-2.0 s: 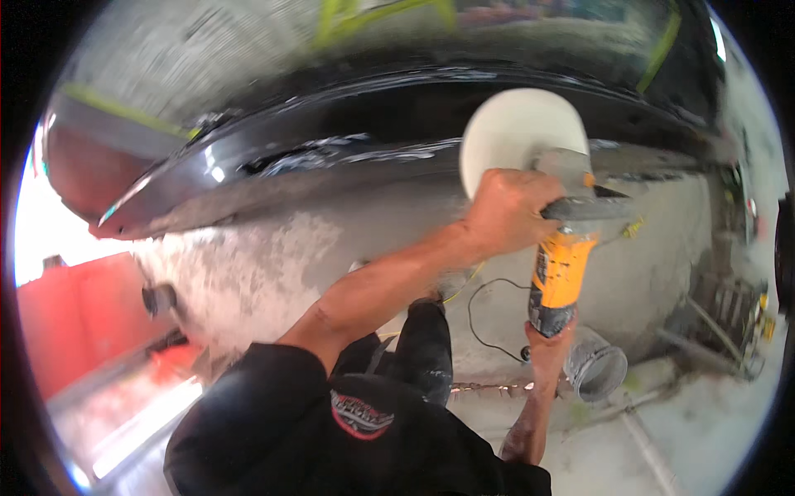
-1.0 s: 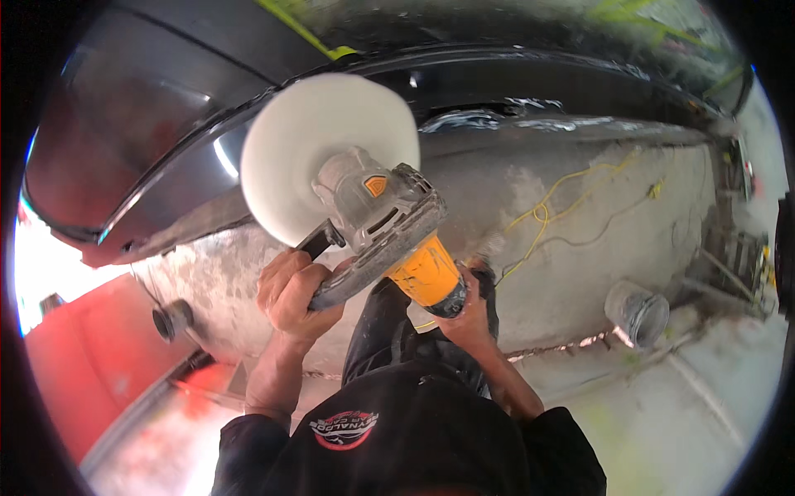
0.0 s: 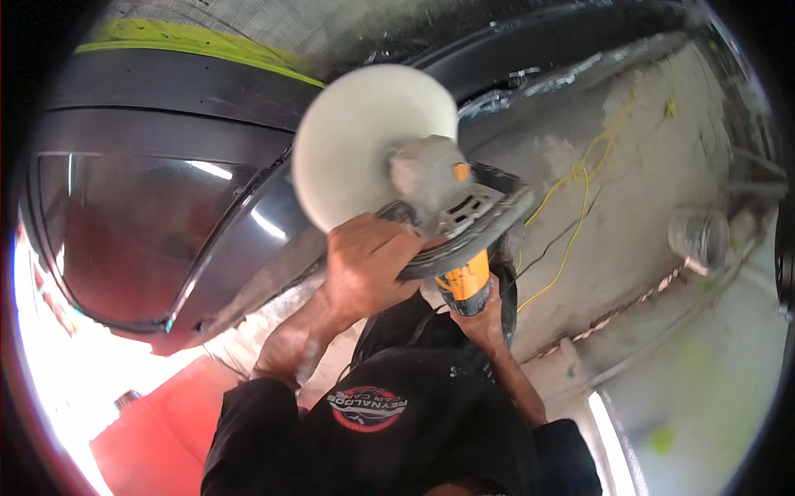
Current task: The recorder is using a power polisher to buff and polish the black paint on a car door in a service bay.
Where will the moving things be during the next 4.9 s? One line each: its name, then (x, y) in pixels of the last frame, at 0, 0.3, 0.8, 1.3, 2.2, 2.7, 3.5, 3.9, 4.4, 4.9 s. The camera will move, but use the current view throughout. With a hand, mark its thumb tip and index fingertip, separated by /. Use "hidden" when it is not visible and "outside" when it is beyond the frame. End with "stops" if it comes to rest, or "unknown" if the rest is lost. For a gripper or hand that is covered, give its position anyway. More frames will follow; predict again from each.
yellow power polisher with white foam pad: (441, 205) (376, 253) (415, 244) (433, 218) (532, 164) (464, 191) (407, 258) (421, 232) (429, 226) (392, 276)
left hand: (424, 267)/(421, 251) (356, 307)/(345, 307) (417, 282)/(402, 289) (431, 257)/(415, 266) (554, 188)/(571, 177) (468, 231)/(466, 229) (385, 292)/(361, 308) (396, 273)/(371, 287) (394, 264)/(374, 272) (380, 309)/(359, 324)
right hand: (449, 306)/(477, 270) (396, 326)/(423, 291) (402, 320)/(429, 292) (411, 310)/(439, 282) (469, 270)/(495, 240) (436, 296)/(464, 266) (411, 338)/(440, 308) (426, 330)/(458, 298) (448, 334)/(480, 300) (409, 341)/(435, 310)

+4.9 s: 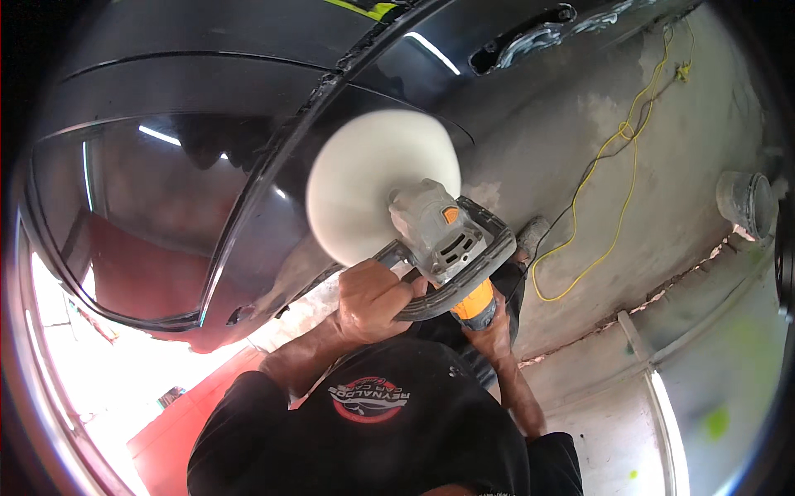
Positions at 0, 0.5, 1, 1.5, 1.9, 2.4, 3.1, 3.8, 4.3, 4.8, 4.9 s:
yellow power polisher with white foam pad: (441, 242) (469, 215) (496, 166) (514, 156) (626, 97) (635, 99) (652, 71) (584, 104) (629, 71) (448, 213) (452, 219)
left hand: (428, 281)/(402, 302) (473, 247)/(448, 264) (492, 203)/(469, 216) (518, 178)/(498, 195) (634, 102)/(646, 88) (653, 102)/(662, 85) (671, 73)/(667, 48) (603, 118)/(586, 117) (648, 79)/(645, 58) (434, 253)/(406, 281) (442, 262)/(412, 286)
right hand: (463, 321)/(492, 283) (462, 304)/(490, 272) (479, 288)/(512, 253) (506, 286)/(537, 247) (578, 234)/(603, 207) (583, 215)/(601, 192) (626, 206)/(649, 179) (588, 255)/(615, 211) (621, 224)/(653, 194) (483, 308)/(512, 264) (478, 312)/(506, 268)

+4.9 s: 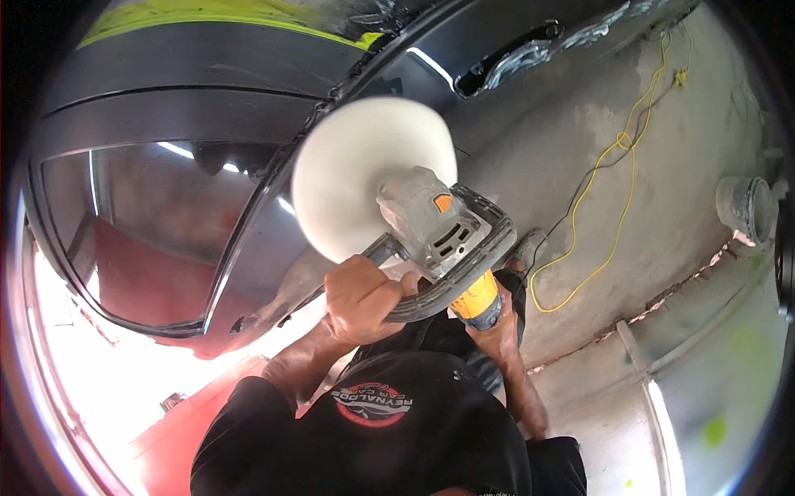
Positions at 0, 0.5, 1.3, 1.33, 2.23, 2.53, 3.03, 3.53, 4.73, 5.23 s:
yellow power polisher with white foam pad: (437, 233) (468, 225) (482, 187) (490, 177) (441, 219) (453, 235) (490, 176) (632, 87) (555, 172) (620, 116)
left hand: (420, 275)/(393, 298) (464, 261)/(439, 281) (476, 227)/(461, 239) (489, 218)/(477, 224) (421, 255)/(399, 276) (420, 273)/(398, 290) (446, 224)/(433, 224) (657, 78)/(658, 61) (583, 176)/(588, 154) (648, 109)/(652, 97)
right hand: (467, 321)/(494, 279) (467, 315)/(495, 282) (487, 307)/(515, 266) (490, 301)/(519, 261) (465, 319)/(494, 280) (476, 326)/(508, 287) (506, 305)/(540, 264) (588, 211)/(608, 186) (509, 262)/(524, 240) (572, 211)/(584, 192)

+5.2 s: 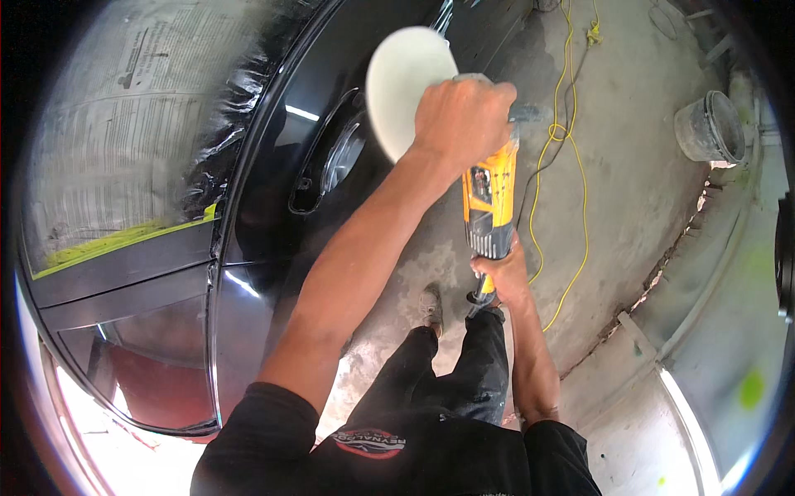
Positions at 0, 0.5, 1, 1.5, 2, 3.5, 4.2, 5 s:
yellow power polisher with white foam pad: (484, 143) (474, 175) (410, 287) (396, 295) (397, 295) (407, 275) (422, 260) (394, 299)
left hand: (501, 121)/(501, 104) (498, 166)/(491, 151) (416, 298)/(409, 290) (395, 320)/(386, 310) (397, 318)/(391, 305) (418, 296)/(403, 284) (427, 268)/(425, 255) (403, 317)/(392, 312)
right hand: (477, 262)/(488, 234) (473, 283)/(481, 254) (420, 367)/(430, 339) (406, 368)/(420, 340) (408, 371)/(420, 344) (410, 353)/(425, 323) (422, 342)/(436, 316) (398, 375)/(410, 345)

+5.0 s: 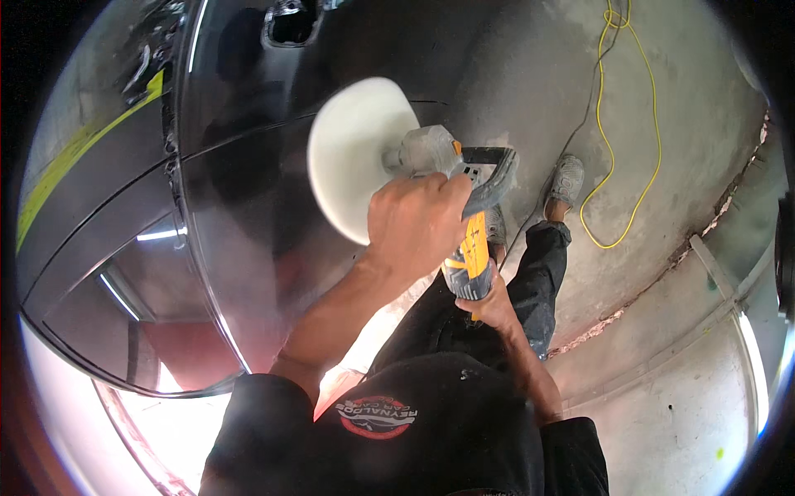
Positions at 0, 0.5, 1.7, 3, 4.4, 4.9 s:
yellow power polisher with white foam pad: (447, 192) (507, 81) (475, 151) outside (532, 62) (469, 183)
left hand: (465, 211)/(448, 202) (537, 62)/(522, 47) (503, 134)/(499, 122) outside (566, 23)/(563, 17) (498, 159)/(495, 153)
right hand: (457, 304)/(471, 261) (507, 222)/(519, 188) (467, 278)/(475, 242) (542, 104)/(552, 77) (507, 163)/(513, 141) (464, 282)/(467, 254)

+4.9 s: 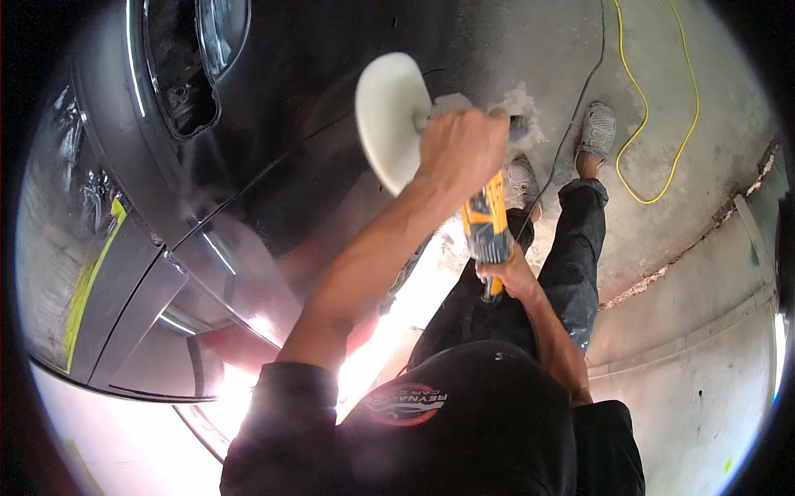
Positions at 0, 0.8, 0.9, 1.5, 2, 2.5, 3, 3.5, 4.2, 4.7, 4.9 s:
yellow power polisher with white foam pad: (470, 167) (463, 156) (469, 151) (480, 21) (452, 151) outside outside hidden hidden outside outside
left hand: (492, 141)/(488, 134) (489, 146)/(481, 134) (491, 138)/(483, 125) outside (469, 195)/(444, 191) outside unknown
right hand: (482, 271)/(484, 238) (480, 259)/(482, 222) (485, 251)/(487, 217) (500, 171)/(512, 127) (487, 270)/(496, 217) (525, 144)/(537, 90) (530, 131)/(544, 65) (538, 78)/(545, 28) (562, 34)/(559, 5) (558, 72)/(549, 36) (556, 83)/(550, 39)

